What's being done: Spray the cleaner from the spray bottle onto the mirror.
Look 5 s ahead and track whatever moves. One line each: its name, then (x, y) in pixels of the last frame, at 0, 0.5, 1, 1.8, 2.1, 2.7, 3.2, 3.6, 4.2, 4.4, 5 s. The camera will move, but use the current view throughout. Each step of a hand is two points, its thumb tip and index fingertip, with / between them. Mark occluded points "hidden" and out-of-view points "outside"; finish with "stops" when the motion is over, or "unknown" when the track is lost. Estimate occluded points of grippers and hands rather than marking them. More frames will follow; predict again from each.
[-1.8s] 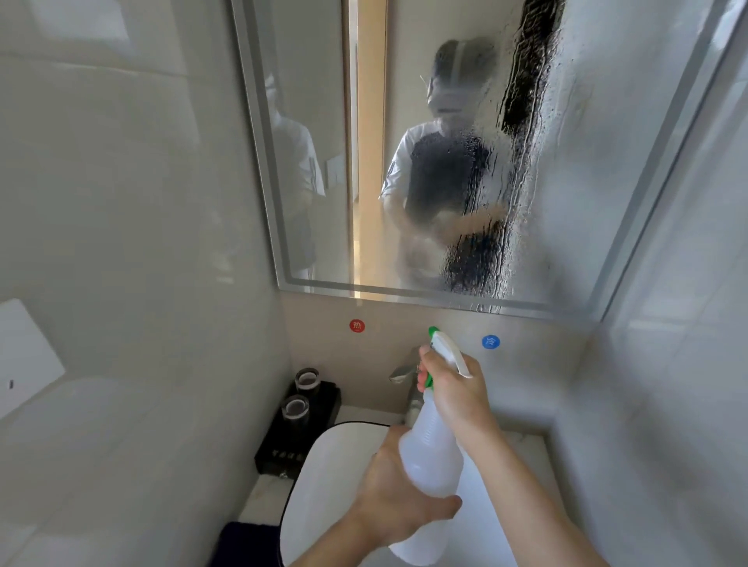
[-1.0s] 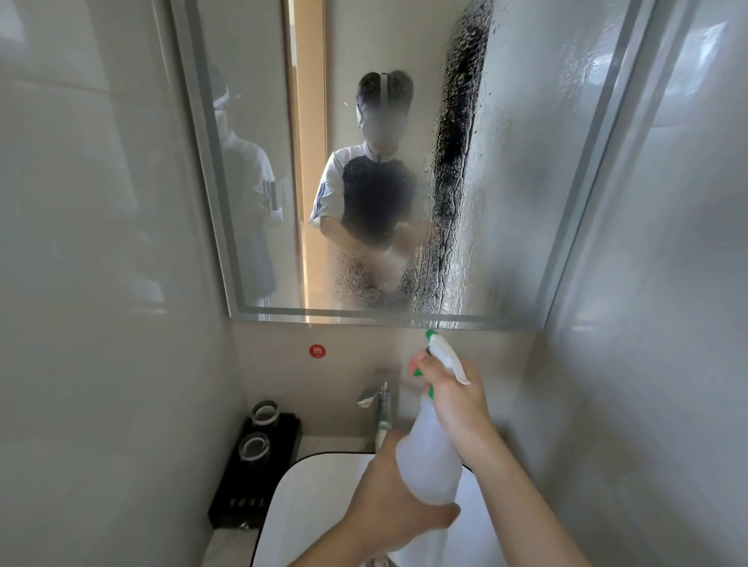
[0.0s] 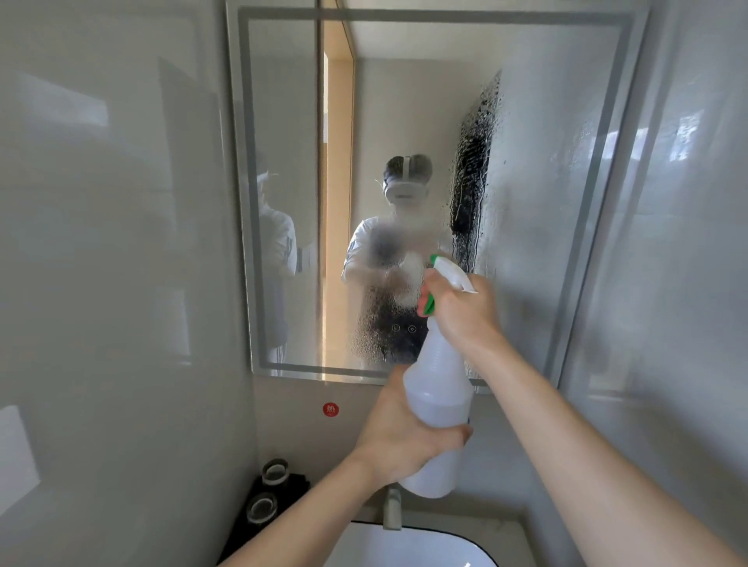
white spray bottle with green trigger: (438, 389) (447, 361) (466, 316) (456, 251) (463, 209) (466, 184) (418, 198) (380, 234) (374, 301) (371, 319) (367, 364)
left hand: (460, 434)/(430, 384) (476, 409)/(438, 352) (500, 360)/(457, 311) (487, 297)/(453, 250) (492, 255)/(462, 216) (504, 225)/(458, 183) (449, 239)/(412, 195) (413, 276)/(372, 224) (406, 341)/(369, 298) (403, 359)/(366, 317) (398, 400)/(361, 358)
right hand: (430, 270)/(425, 300) (445, 244)/(439, 269) (459, 195)/(458, 220) (462, 133)/(454, 157) (471, 73)/(464, 93) (467, 50)/(463, 46) (409, 66)/(406, 74) (375, 122)/(374, 146) (376, 203)/(367, 220) (368, 221)/(369, 246) (351, 252)/(353, 277)

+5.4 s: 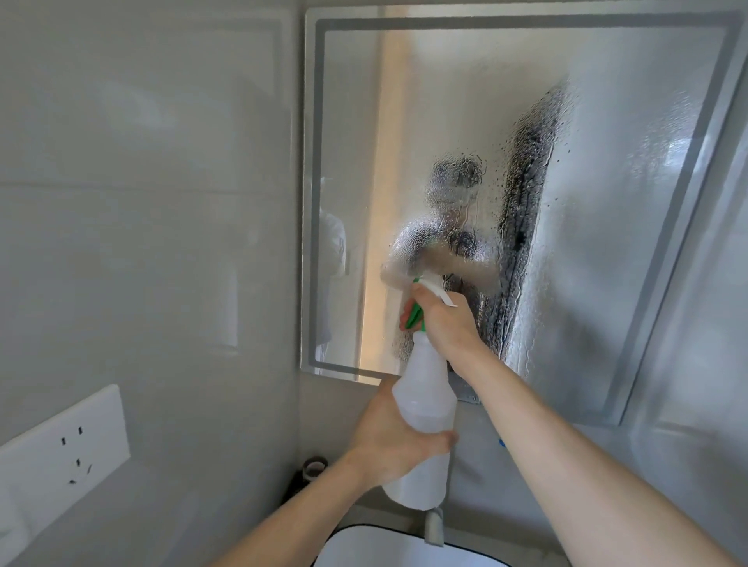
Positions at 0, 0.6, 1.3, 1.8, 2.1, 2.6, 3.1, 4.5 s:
white spray bottle with green trigger: (424, 400) (413, 450) (413, 497) (378, 503) (358, 482) (341, 463) (363, 395) (376, 289)
left hand: (457, 442)/(419, 393) (445, 492)/(408, 441) (447, 545)/(423, 505) (408, 548)/(386, 503) (390, 523)/(362, 477) (368, 502)/(341, 454) (388, 433)/(367, 396) (402, 323)/(373, 291)
right hand: (413, 285)/(407, 313) (400, 337)/(394, 370) (395, 385)/(391, 415) (365, 393)/(363, 420) (350, 372)/(347, 390) (342, 357)/(337, 373) (358, 289)/(356, 303) (365, 173)/(363, 193)

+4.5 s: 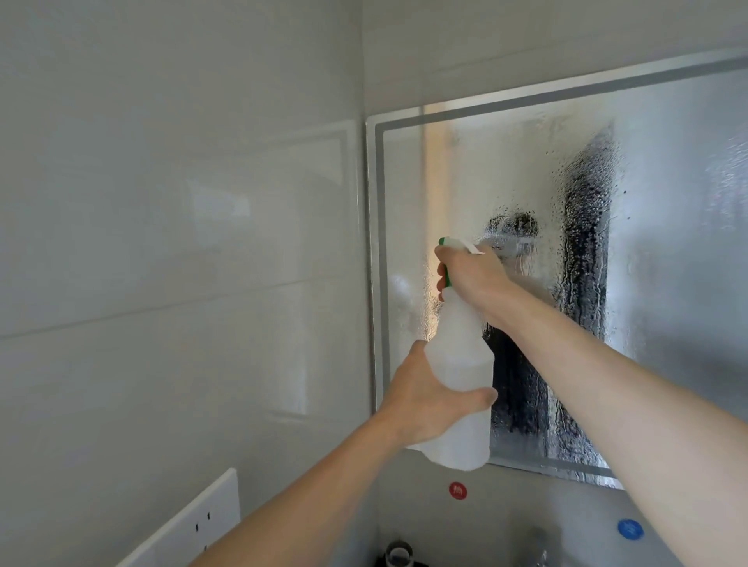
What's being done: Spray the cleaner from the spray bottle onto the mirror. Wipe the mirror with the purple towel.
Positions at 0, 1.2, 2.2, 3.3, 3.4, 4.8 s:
white spray bottle with green trigger: (459, 360) (454, 257) (490, 243) outside outside outside
left hand: (493, 396)/(454, 361) (485, 295)/(460, 270) (530, 277)/(489, 242) outside outside outside
right hand: (438, 251)/(437, 268) (443, 145)/(441, 157) (478, 121)/(470, 145) outside outside outside

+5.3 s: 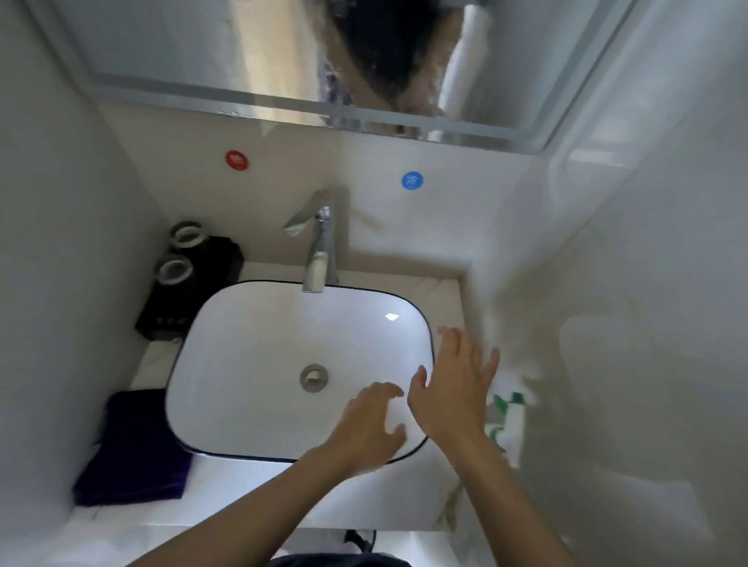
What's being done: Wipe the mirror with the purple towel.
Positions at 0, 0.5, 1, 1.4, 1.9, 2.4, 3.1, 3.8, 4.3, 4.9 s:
purple towel: (134, 451) (134, 451) (134, 451) (147, 429) (105, 461) (155, 382) (361, 238) (386, 133) (374, 135) (315, 111)
left hand: (405, 422)/(401, 388) (115, 519)/(116, 491) (102, 534)/(106, 508) (117, 500)/(115, 473) (76, 461)/(66, 425) (76, 329)/(51, 325) outside outside (429, 0)/outside outside
right hand: (421, 371)/(439, 335) (172, 440)/(163, 401) (180, 519)/(170, 471) (144, 475)/(146, 468) (78, 425)/(69, 432) (160, 287)/(131, 292) (459, 81)/(446, 93) outside outside (500, 99)/(512, 139)

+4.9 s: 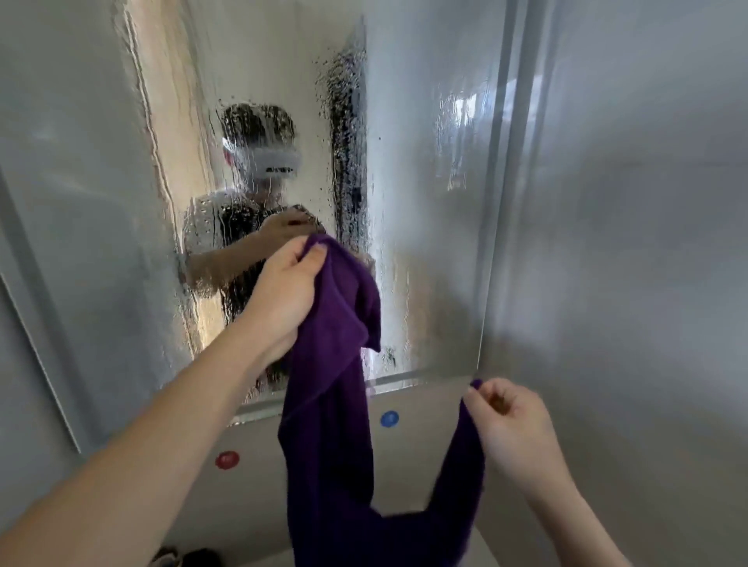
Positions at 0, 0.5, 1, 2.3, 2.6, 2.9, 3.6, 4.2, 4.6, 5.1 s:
purple towel: (339, 433) (391, 290) (415, 310) (407, 212) (419, 176) (406, 249) (393, 213) (466, 110) (395, 170) (473, 92)
left hand: (322, 246)/(342, 254) (360, 91)/(379, 103) (337, 265)/(348, 240) (410, 117)/(396, 87) (349, 92)/(353, 35) (337, 134)/(344, 16) (337, 136)/(345, 16) (354, 121)/outside stops
right hand: (466, 393)/(489, 421) (412, 330)/(438, 354) (414, 206)/(420, 215) (419, 138)/(443, 115) (382, 98)/(410, 64) (399, 186)/(418, 151) (378, 150)/(375, 106) outside (399, 76)/(400, 24) outside

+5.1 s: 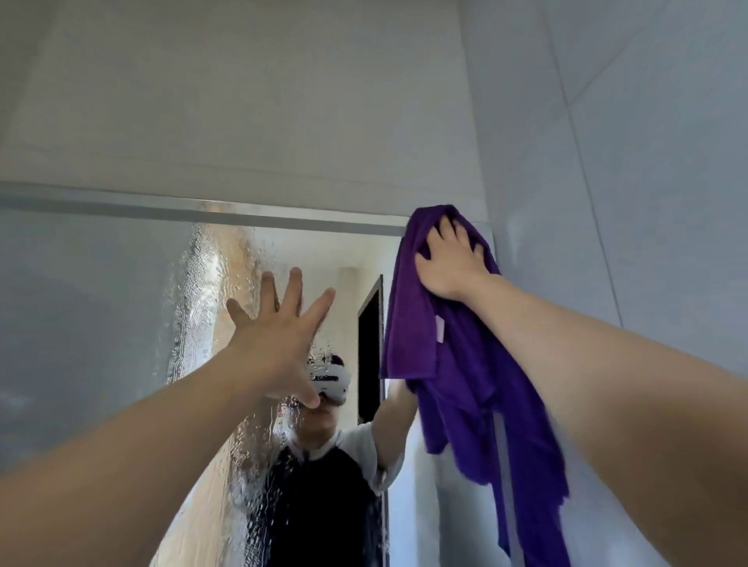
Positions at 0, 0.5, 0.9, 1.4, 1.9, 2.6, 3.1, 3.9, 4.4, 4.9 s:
purple towel: (465, 357) (408, 435) (474, 359) (441, 412) (377, 371) (384, 339) (351, 451) (304, 519) (432, 430) outside
left hand: (321, 402)/(330, 281) (324, 402)/(329, 279) (320, 402)/(328, 281) (322, 402)/(328, 280) (311, 388)/(312, 269) (252, 384)/(269, 259) (253, 387)/(270, 261) (255, 404)/(277, 272) (247, 439)/(274, 294) (252, 437)/(275, 291)
right hand: (415, 252)/(425, 220) (400, 353)/(404, 309) (425, 258)/(440, 229) (441, 325)/(441, 283) (353, 289)/(346, 248) (353, 258)/(343, 221) (342, 388)/(317, 352) (287, 444)/(289, 392) (394, 342)/(401, 309) (313, 532)/(309, 474)

